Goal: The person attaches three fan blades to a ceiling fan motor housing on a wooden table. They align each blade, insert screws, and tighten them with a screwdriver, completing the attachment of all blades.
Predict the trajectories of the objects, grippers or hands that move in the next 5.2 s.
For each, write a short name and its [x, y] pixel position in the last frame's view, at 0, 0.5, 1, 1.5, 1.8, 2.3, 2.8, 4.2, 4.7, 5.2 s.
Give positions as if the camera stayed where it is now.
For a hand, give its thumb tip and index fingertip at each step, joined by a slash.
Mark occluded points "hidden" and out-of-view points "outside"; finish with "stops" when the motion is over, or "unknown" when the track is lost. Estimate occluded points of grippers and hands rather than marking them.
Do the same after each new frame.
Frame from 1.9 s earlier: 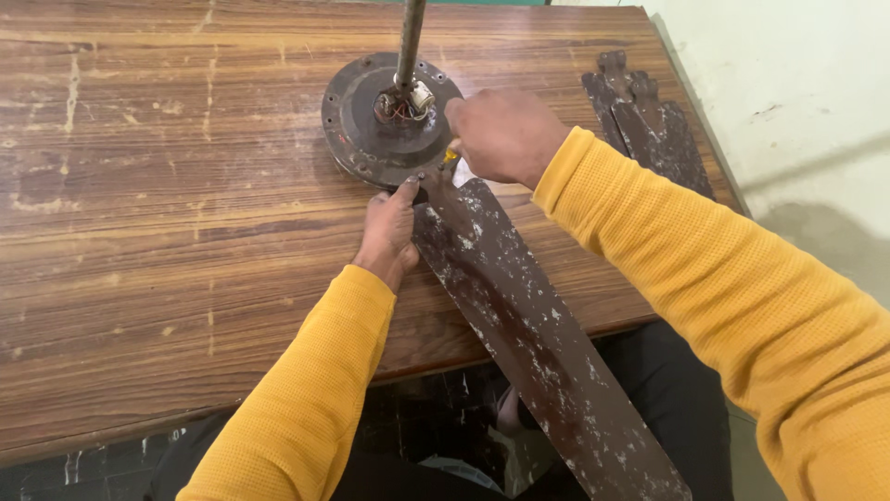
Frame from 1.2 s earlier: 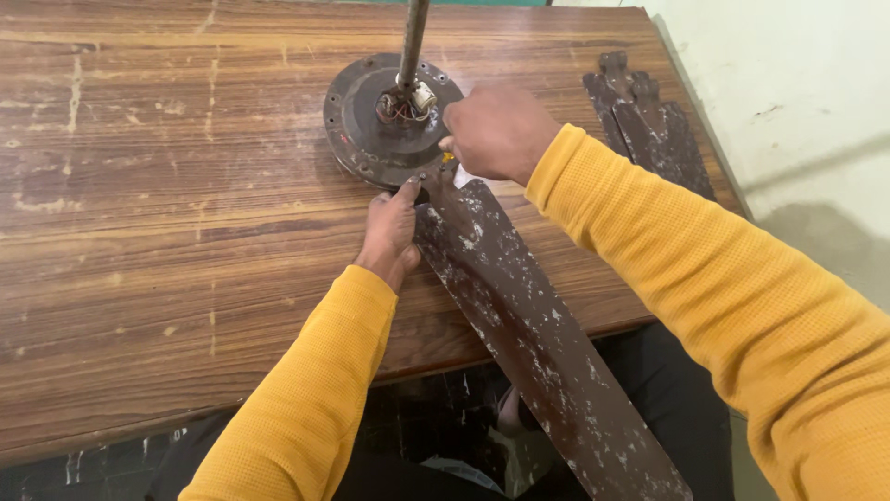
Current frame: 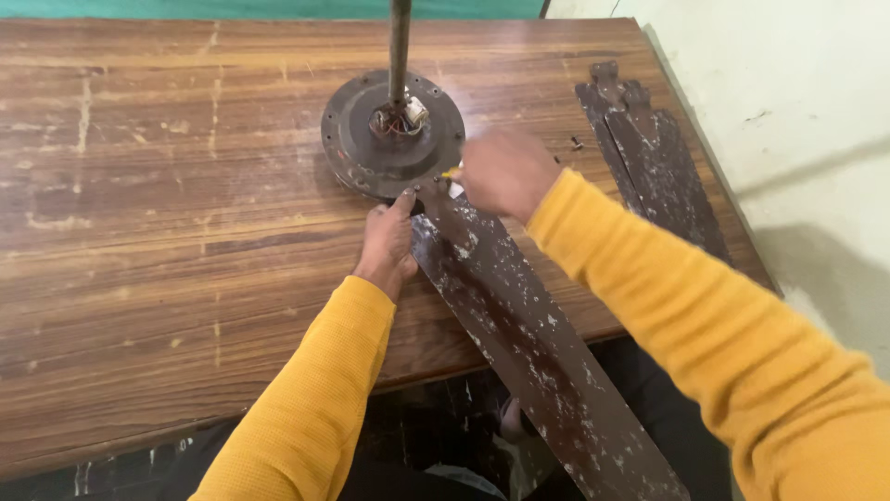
worn brown fan blade: [535, 348] [588, 372] [635, 380] [724, 193] [827, 20] outside stops
worn brown fan blade: [667, 188] [667, 188] [667, 188] [667, 188] [667, 188] [667, 188] [667, 188] [667, 188] [667, 188] [733, 150]
yellow screwdriver: [453, 174] [523, 254] [531, 251] [581, 132] [541, 128] [481, 242] [477, 246] [476, 245] [494, 226] [650, 187]
left hand: [410, 188]/[415, 197] [411, 194]/[416, 202] [379, 183]/[341, 171] [380, 17]/[368, 13] [380, 9]/outside [398, 14]/[371, 4] [411, 20]/[391, 23] [384, 193]/[358, 157] [386, 194]/[364, 177] [388, 195]/[349, 159]
right hand: [465, 181]/[489, 181] [530, 265]/[545, 265] [537, 261]/[547, 262] [590, 142]/[599, 139] [558, 150]/[569, 156] [486, 252]/[491, 238] [479, 254]/[485, 241] [484, 255]/[488, 246] [503, 238]/[503, 223] [622, 200]/[659, 200]

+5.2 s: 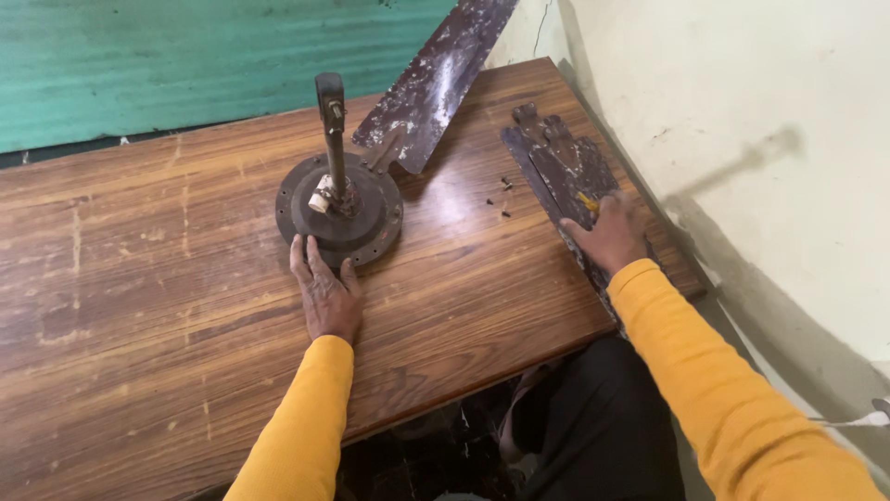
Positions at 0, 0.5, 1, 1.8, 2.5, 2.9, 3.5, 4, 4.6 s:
worn brown fan blade: [598, 195] [608, 225] [602, 238] [511, 362] [515, 359] [517, 360] [517, 354] stops
yellow screwdriver: [588, 205] [591, 194] [582, 182] [454, 304] [467, 334] [477, 341] stops
left hand: [349, 260]/[308, 235] [351, 261]/[311, 244] [352, 261]/[311, 245] [359, 263]/[315, 239] [366, 265]/[325, 239] [367, 261]/[323, 233] [370, 259]/[328, 235] [372, 256]/[327, 236] [370, 256]/[324, 227]
right hand: [565, 221]/[601, 214] [565, 218]/[607, 197] [564, 214]/[601, 187] [446, 353]/[474, 293] [464, 382]/[482, 328] [471, 383]/[488, 331] stops

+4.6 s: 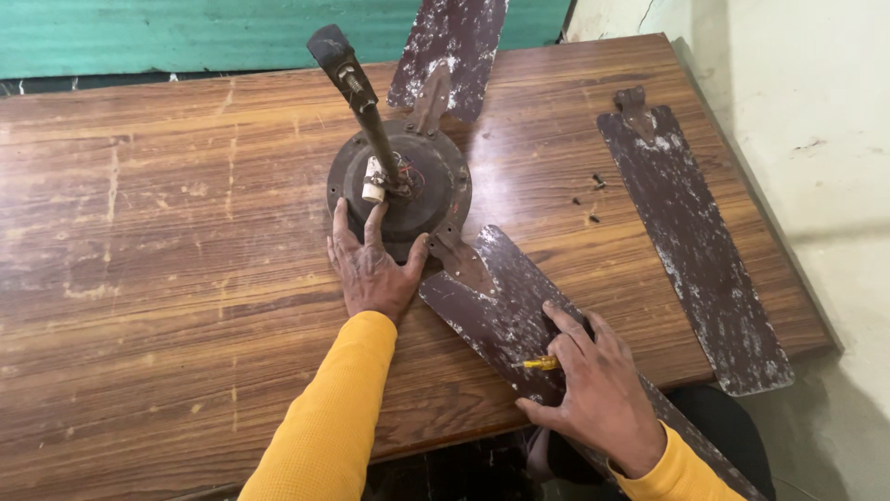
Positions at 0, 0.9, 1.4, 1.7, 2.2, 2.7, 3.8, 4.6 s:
yellow screwdriver: [541, 363] [544, 359] [543, 360] [544, 361] [541, 364] [623, 258] [596, 269] [596, 269]
small dark screw: [594, 218] [594, 218] [594, 218] [594, 218] [594, 218] [594, 218] [588, 215] [449, 226]
right hand: [526, 406]/[553, 353] [527, 403]/[553, 349] [528, 405]/[555, 350] [529, 406]/[556, 353] [523, 409]/[557, 350] [619, 275]/[638, 284] [590, 213]/[586, 201] [458, 226]/[450, 218]

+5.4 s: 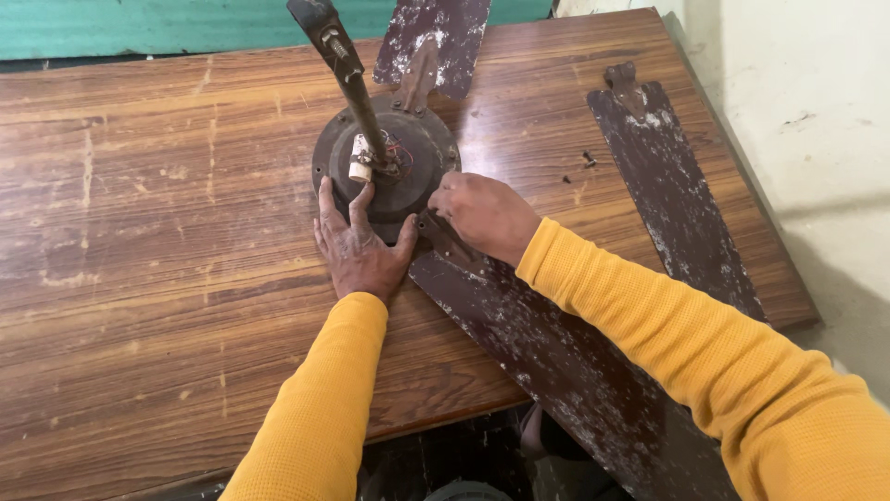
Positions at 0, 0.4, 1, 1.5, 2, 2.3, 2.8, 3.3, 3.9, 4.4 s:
small dark screw: [590, 163] [590, 163] [590, 163] [590, 162] [591, 162] [590, 162] [586, 177] [420, 222] stops
right hand: [444, 209]/[438, 210] [427, 208]/[441, 202] [438, 211]/[447, 204] [571, 149]/[586, 139] [598, 152]/[601, 153] [585, 161]/[596, 160] [583, 183]/[587, 178] [428, 231]/[424, 220] [425, 233]/[426, 225] [421, 228]/[426, 225]

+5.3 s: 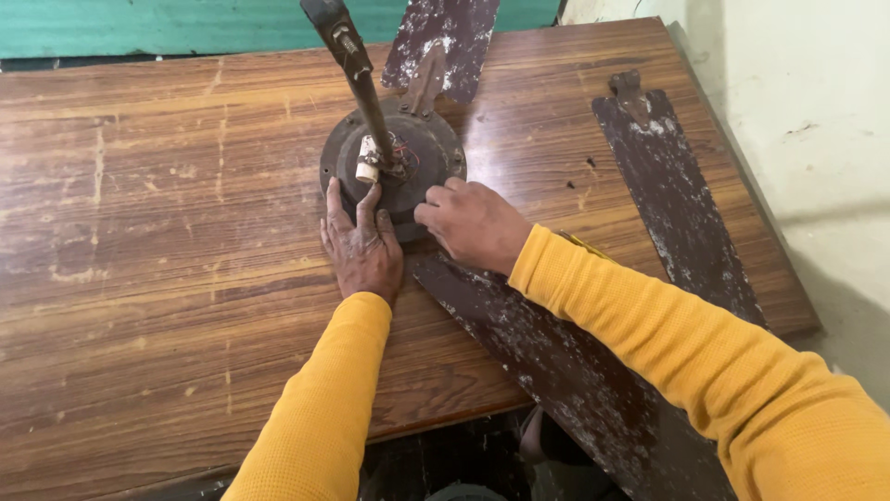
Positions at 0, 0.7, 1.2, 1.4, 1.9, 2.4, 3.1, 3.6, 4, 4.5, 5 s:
yellow screwdriver: [590, 248] [577, 238] [533, 190] [484, 186] [450, 196] [447, 198] [443, 198] [444, 198] [444, 199] [443, 202] [422, 212]
right hand: [428, 231]/[431, 219] [583, 245]/[601, 232] [544, 203]/[545, 186] [492, 195]/[491, 177] [471, 180]/[455, 177] [447, 195]/[468, 186] [441, 198]/[473, 188] [446, 197]/[451, 171] [445, 204]/[468, 188] [443, 200]/[457, 181] [446, 199]/[438, 195]

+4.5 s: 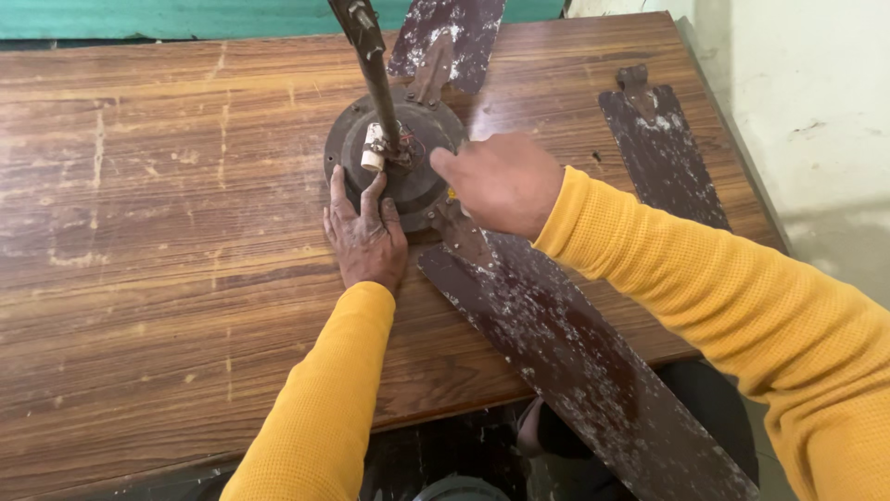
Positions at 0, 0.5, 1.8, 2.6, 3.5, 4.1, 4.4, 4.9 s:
yellow screwdriver: [453, 193] [433, 202] [433, 209] [431, 209] stops
right hand: [451, 192]/[465, 174] [455, 191]/[446, 187] [436, 210]/[441, 189] [425, 204]/[434, 182] [428, 209]/[442, 190] [423, 200]/[424, 175] [427, 203]/[434, 185] [418, 206]/[445, 193]

